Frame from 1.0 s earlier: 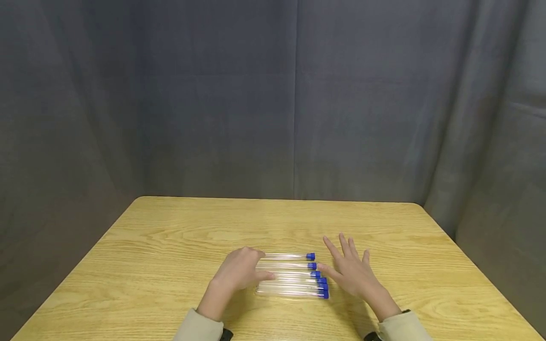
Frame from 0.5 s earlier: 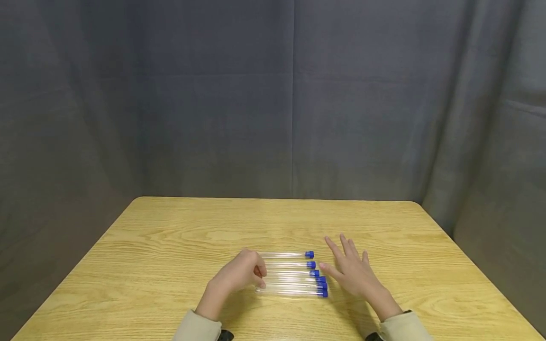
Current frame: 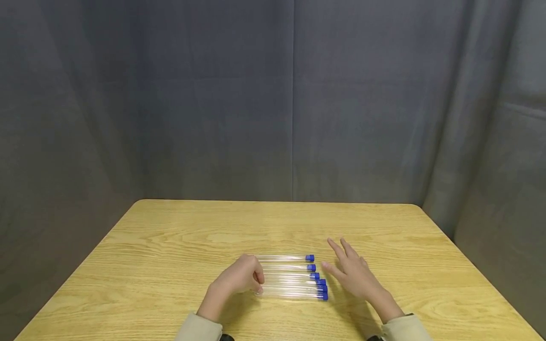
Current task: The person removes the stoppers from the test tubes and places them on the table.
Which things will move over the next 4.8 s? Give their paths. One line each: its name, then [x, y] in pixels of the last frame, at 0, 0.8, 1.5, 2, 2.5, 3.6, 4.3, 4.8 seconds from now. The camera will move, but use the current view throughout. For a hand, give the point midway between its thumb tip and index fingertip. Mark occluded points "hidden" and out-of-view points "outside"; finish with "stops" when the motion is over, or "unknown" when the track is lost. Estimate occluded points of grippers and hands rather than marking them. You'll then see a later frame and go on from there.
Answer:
clear test tube: [289, 296] [289, 296] [290, 300] [289, 300] [289, 298] [294, 258] [297, 253] [298, 254]
blue stopper: [323, 296] [323, 297] [323, 298] [323, 298] [323, 297] [329, 256] [333, 251] [335, 251]
left hand: [264, 282] [263, 285] [263, 295] [260, 295] [261, 291] [270, 253] stops

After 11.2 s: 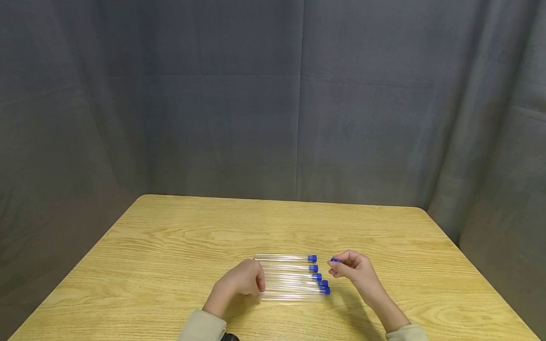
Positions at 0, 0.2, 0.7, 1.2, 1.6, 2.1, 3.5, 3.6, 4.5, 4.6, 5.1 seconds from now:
blue stopper: [335, 260] [335, 261] [336, 260] [336, 265] [334, 276] [335, 295] [335, 303] stops
left hand: [261, 290] [261, 290] [261, 286] [262, 279] [261, 276] [260, 274] [266, 271] [265, 273] [263, 280] stops
right hand: [329, 257] [328, 257] [330, 256] [329, 259] [328, 271] [330, 289] [329, 280] stops

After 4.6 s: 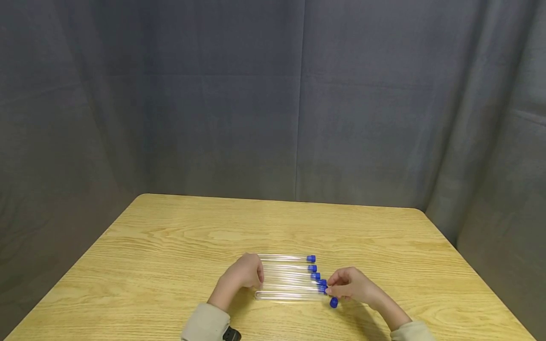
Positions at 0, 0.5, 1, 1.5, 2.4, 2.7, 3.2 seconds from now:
clear test tube: [290, 289] [290, 289] [290, 288] [290, 285] [293, 268] [294, 261] [297, 253]
blue stopper: [323, 290] [324, 291] [324, 291] [324, 291] [326, 271] [329, 263] [334, 253]
left hand: [262, 280] [263, 282] [262, 281] [264, 276] [265, 260] [264, 256] [267, 248]
right hand: [325, 280] [324, 282] [324, 282] [326, 281] [330, 265] [331, 257] [334, 248]

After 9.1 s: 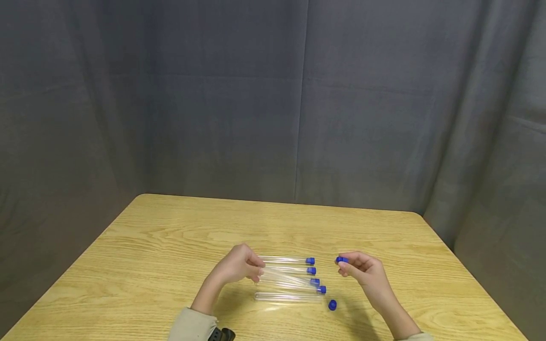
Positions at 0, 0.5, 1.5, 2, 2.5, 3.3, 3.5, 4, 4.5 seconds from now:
clear test tube: [290, 278] [289, 281] [290, 294] stops
blue stopper: [341, 260] [342, 261] [340, 265] [340, 265] [341, 266] [339, 273] [339, 275] [337, 278] [333, 284]
left hand: [266, 263] [267, 265] [261, 280] [261, 282] [261, 286] [261, 284] stops
right hand: [336, 255] [336, 255] [335, 259] [335, 259] [335, 260] [333, 269] [332, 271] [331, 271] [328, 277]

